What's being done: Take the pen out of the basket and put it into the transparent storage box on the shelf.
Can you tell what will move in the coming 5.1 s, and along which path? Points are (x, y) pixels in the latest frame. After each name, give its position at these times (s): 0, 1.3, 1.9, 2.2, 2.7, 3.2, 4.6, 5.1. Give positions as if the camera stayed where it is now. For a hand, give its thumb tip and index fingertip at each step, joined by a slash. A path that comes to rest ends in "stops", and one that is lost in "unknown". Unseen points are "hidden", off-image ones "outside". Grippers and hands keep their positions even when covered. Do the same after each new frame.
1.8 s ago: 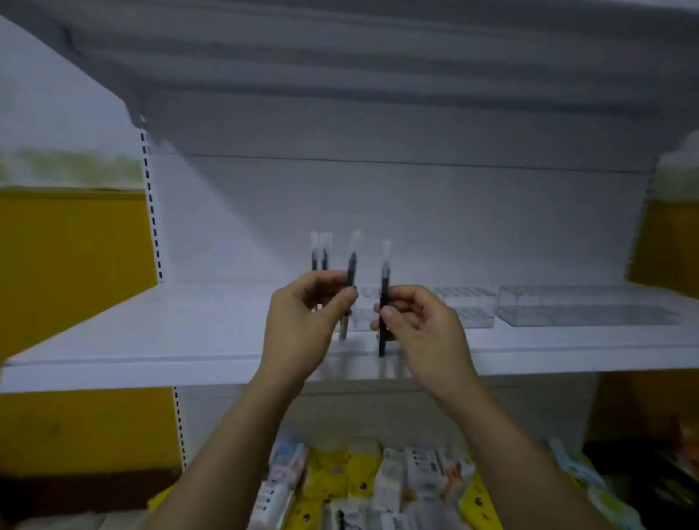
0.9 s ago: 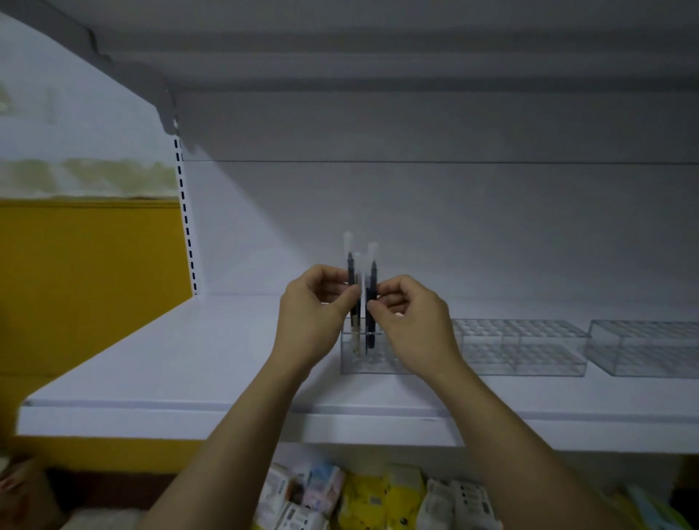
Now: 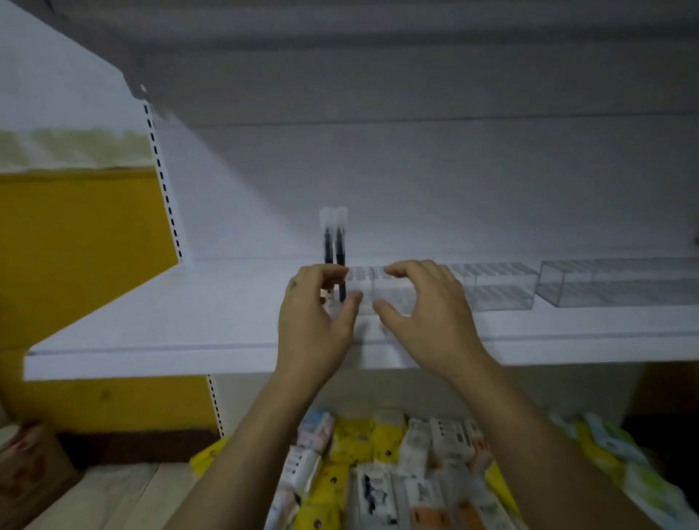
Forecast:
black pen with clear cap: hidden hidden hidden hidden hidden outside (411, 238) (366, 185)
black pen with beige end: hidden hidden hidden hidden hidden outside (451, 239) (388, 207)
left hand: (356, 288)/(346, 269) outside outside outside outside outside (430, 249)/(416, 197) (376, 186)/(383, 89)
right hand: (375, 298)/(382, 269) outside outside outside outside outside (448, 262)/(444, 251) (382, 210)/(381, 204)

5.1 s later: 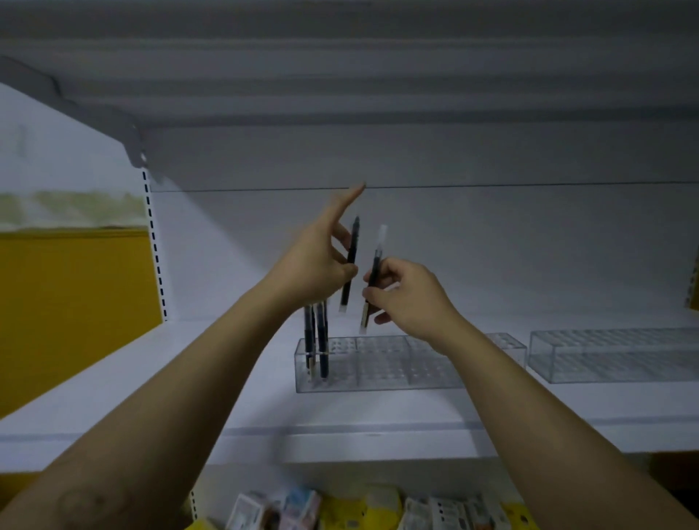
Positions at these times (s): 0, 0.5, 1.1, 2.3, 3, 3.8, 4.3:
black pen with clear cap: (351, 260) (340, 289) (337, 287) (338, 330) stops
black pen with beige end: (374, 280) (353, 296) (348, 323) stops
left hand: (358, 265)/(363, 177) (355, 262)/(354, 232) (350, 264)/(343, 236) (343, 289)/(342, 261) (523, 528)/(528, 483) outside outside
right hand: (365, 287)/(365, 280) (346, 310)/(350, 302) (337, 307)/(348, 290) (347, 295)/(351, 260) (524, 514)/(518, 458) outside outside

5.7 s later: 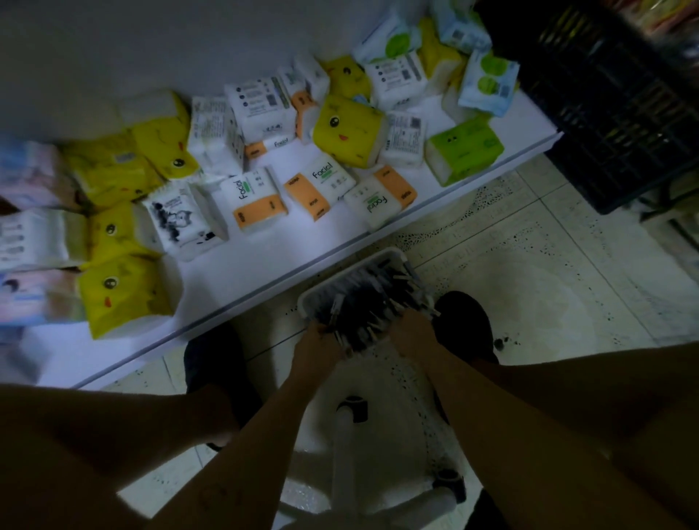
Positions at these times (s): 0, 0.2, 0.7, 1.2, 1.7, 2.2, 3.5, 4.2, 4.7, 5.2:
black pen with clear cap: hidden (336, 298) (240, 186) hidden hidden hidden hidden hidden hidden hidden
black pen with clear cap: hidden (383, 294) (302, 198) hidden hidden hidden hidden hidden hidden hidden

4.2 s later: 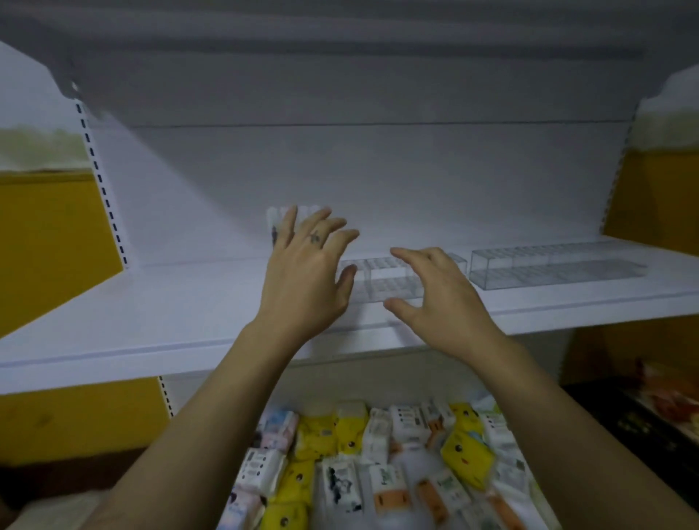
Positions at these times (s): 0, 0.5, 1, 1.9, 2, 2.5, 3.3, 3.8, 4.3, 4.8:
black pen with beige end: hidden hidden hidden hidden hidden hidden outside outside (427, 397) (353, 305)
black pen with beige end: hidden hidden hidden hidden hidden hidden outside outside (452, 398) (405, 299)
left hand: (352, 269)/(352, 234) (481, 432)/(474, 395) outside outside outside outside outside outside (426, 407)/(437, 397) (358, 278)/(359, 253)
right hand: (383, 294)/(390, 242) (492, 415)/(497, 369) outside outside outside outside outside outside (445, 406)/(439, 404) (405, 273)/(386, 270)

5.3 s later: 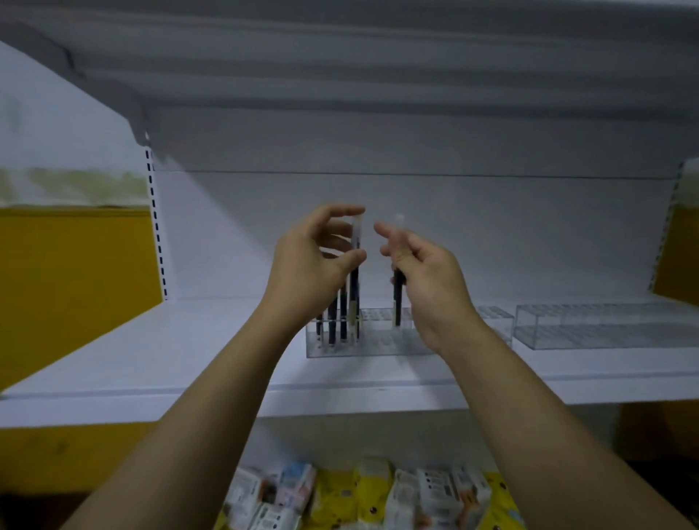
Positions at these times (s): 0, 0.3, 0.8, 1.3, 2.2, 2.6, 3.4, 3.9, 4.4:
black pen with beige end: (355, 273) (342, 261) (343, 269) (345, 271) (345, 302) stops
black pen with beige end: (398, 278) (372, 257) (369, 275) (359, 288) (357, 301) stops
left hand: (367, 250)/(365, 207) (353, 242)/(349, 204) (350, 248)/(343, 214) (350, 245)/(341, 214) (346, 278)/(346, 247) (349, 281)/(345, 239) outside outside outside
right hand: (395, 228)/(378, 218) (385, 230)/(386, 215) (364, 249)/(375, 237) (353, 265)/(354, 237) (358, 264)/(350, 245) (358, 287)/(367, 237) outside outside outside

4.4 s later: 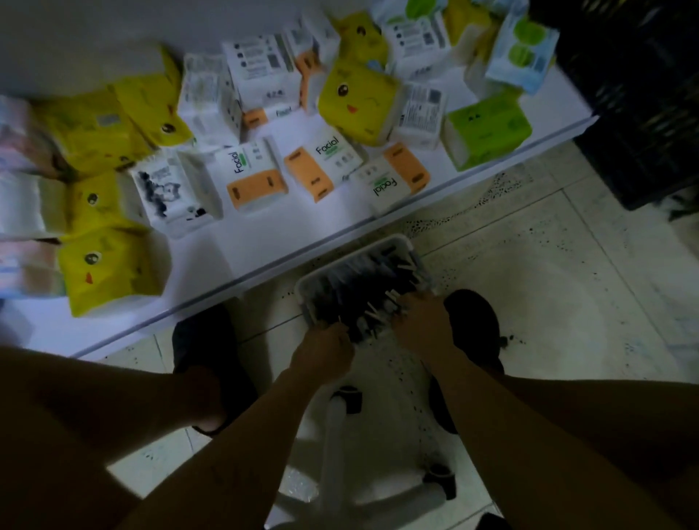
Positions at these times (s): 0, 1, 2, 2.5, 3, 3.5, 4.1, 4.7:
left hand: (350, 343)/(347, 339) (349, 334)/(342, 320) (256, 236)/(285, 239) unknown
right hand: (392, 308)/(393, 321) (394, 308)/(392, 311) (358, 272)/(340, 282) unknown

